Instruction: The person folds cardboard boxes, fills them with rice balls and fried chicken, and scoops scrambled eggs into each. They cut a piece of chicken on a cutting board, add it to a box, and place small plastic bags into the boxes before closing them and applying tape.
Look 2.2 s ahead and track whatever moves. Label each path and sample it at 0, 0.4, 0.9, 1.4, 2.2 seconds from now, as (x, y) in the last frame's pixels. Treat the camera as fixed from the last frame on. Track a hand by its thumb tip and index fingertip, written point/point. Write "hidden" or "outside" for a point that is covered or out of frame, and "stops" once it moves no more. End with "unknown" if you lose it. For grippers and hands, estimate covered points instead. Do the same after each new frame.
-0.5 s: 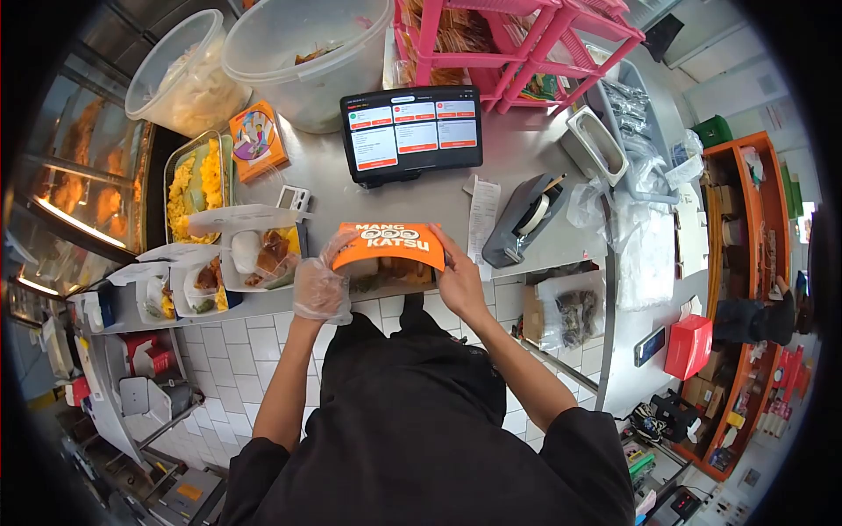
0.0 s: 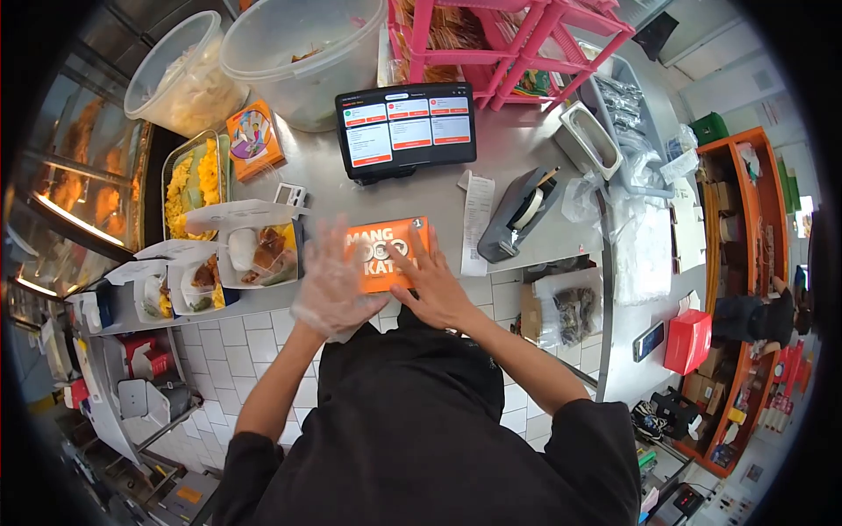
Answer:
orange Mang Katsu cardboard box: (385, 255) (388, 255) (388, 251) (384, 247) (389, 238)
left hand: (380, 300)/(362, 238) (384, 299)/(382, 237) (375, 279)/(385, 240) (368, 278)/(393, 243) (399, 273)/(388, 231)
right hand: (400, 291)/(396, 246) (403, 288)/(400, 240) (412, 276)/(396, 243) (426, 270)/(403, 244) (493, 250)/(486, 251)

